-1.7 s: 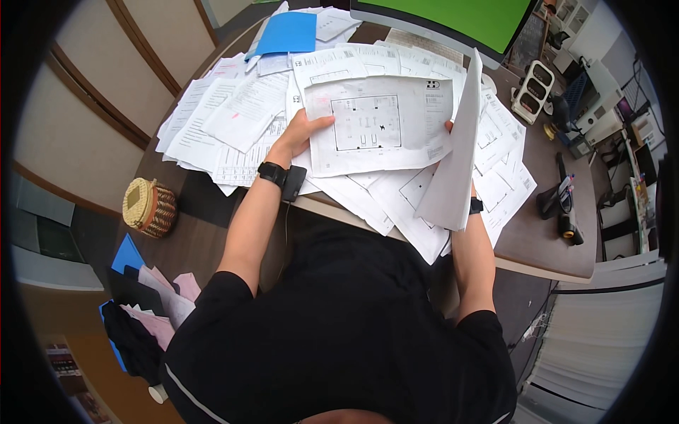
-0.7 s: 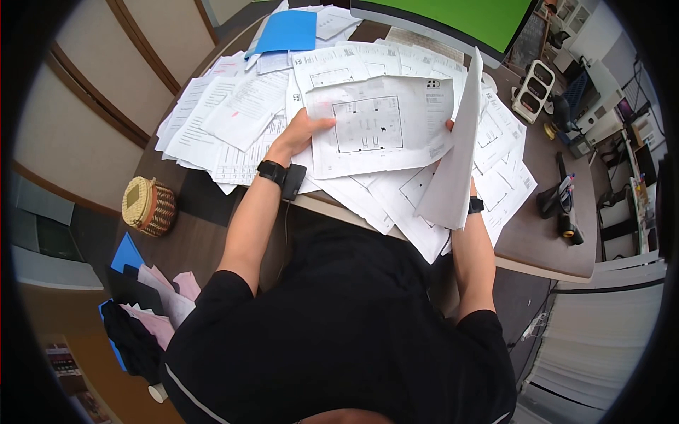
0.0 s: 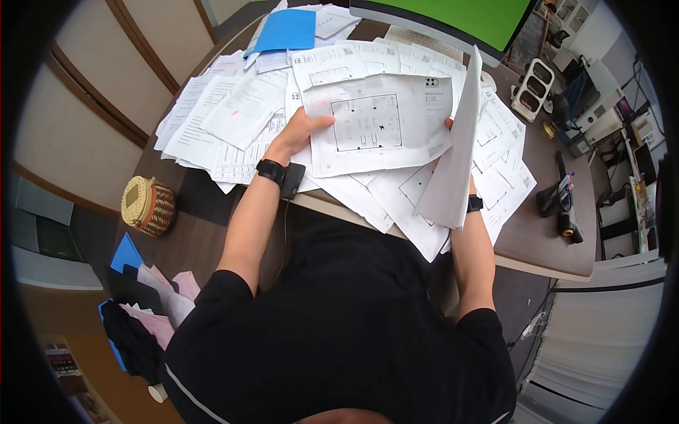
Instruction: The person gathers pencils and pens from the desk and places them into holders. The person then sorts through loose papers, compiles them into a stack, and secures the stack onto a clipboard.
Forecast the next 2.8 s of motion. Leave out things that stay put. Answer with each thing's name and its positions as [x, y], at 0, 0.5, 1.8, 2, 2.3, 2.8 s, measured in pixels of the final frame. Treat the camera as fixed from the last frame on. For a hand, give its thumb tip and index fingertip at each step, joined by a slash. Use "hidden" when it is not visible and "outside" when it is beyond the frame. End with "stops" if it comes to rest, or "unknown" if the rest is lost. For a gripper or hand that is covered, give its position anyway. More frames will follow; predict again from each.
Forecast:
stack of white papers: [459, 155] [458, 154] [457, 153] [457, 152] [445, 135] [468, 137]
floor plan sheet with pink mark: [377, 123] [376, 122] [375, 120] [375, 119] [390, 84] hidden

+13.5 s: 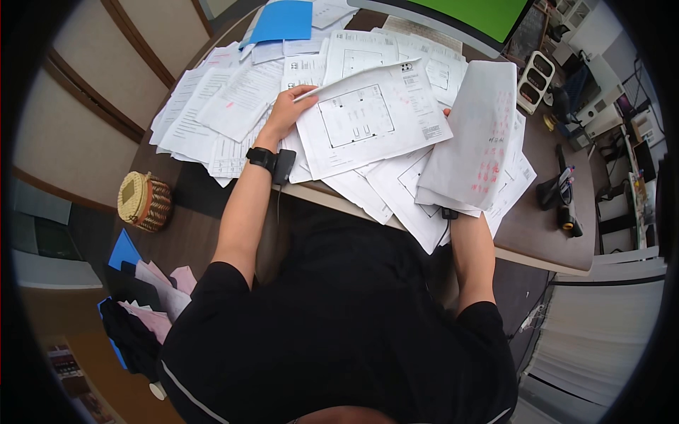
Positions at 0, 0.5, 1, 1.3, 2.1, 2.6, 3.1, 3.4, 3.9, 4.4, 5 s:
stack of white papers: hidden hidden [465, 132] [430, 118] [421, 114] [421, 129] [438, 124] [439, 126] [437, 123] [454, 128] [459, 139]
floor plan sheet with pink mark: hidden hidden hidden [410, 114] [384, 98] [366, 80] [367, 86] [368, 89] [370, 91] [366, 100] [364, 97]
white floor plan sheet: [371, 116] [371, 114] [366, 107] [363, 96] [378, 83] stops
left hand: [317, 99]/[319, 92] [316, 99]/[318, 92] [313, 98]/[317, 82] [313, 97]/[321, 86] [380, 102]/[385, 80] [343, 53]/[348, 37] [333, 57]/[337, 42] [333, 58]/[336, 42] [339, 58]/[341, 40] [328, 73]/[334, 56] [324, 67]/[323, 60]

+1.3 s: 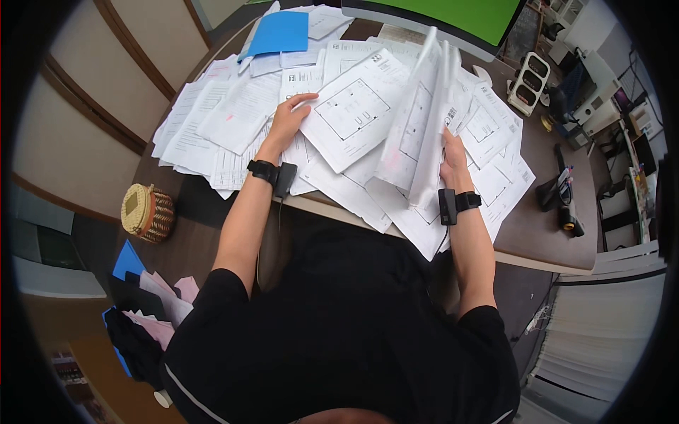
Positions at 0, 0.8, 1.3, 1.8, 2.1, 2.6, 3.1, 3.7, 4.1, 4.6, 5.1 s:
stack of white papers: [426, 125] [417, 122] [418, 137] [435, 131] [435, 133] [434, 131] [451, 135] [455, 145] stops
floor plan sheet with pink mark: [406, 122] [380, 108] [361, 90] [363, 97] [363, 99] [366, 102] [362, 110] stops
white floor plan sheet: [358, 107] [367, 97] stops
left hand: [311, 109]/[318, 97] [375, 112]/[379, 90] [337, 66]/[341, 49] [327, 70]/[331, 54] [328, 71]/[330, 54] [333, 71]/[335, 52] [324, 85]/[329, 68] [319, 79]/[318, 72] [316, 76]/[313, 71] stops

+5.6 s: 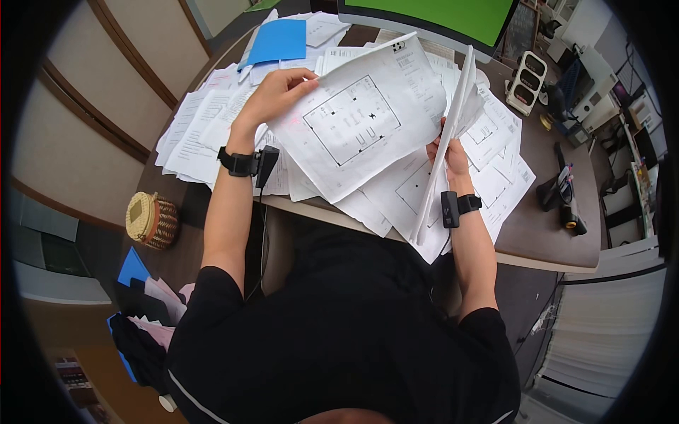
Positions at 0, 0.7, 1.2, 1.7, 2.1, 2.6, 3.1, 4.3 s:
stack of white papers: [449, 140] [452, 132] [423, 137] [410, 134] [415, 130] [451, 135] [419, 128] [421, 91]
white floor plan sheet: hidden hidden hidden [359, 106] [359, 106] [377, 124] [398, 95] hidden
left hand: [315, 84]/[316, 85] [321, 92]/[323, 92] [335, 98]/[338, 96] [352, 100]/[360, 101] [321, 130]/[315, 110] [322, 127]/[317, 114] [336, 107]/[340, 101] [370, 143]/[370, 125]
right hand: [441, 129]/[437, 117] [446, 125]/[440, 117] [451, 121]/[436, 115] [434, 128]/[434, 120] [440, 127]/[436, 121] [451, 127]/[443, 121] [448, 124]/[438, 117] [446, 122]/[454, 113]

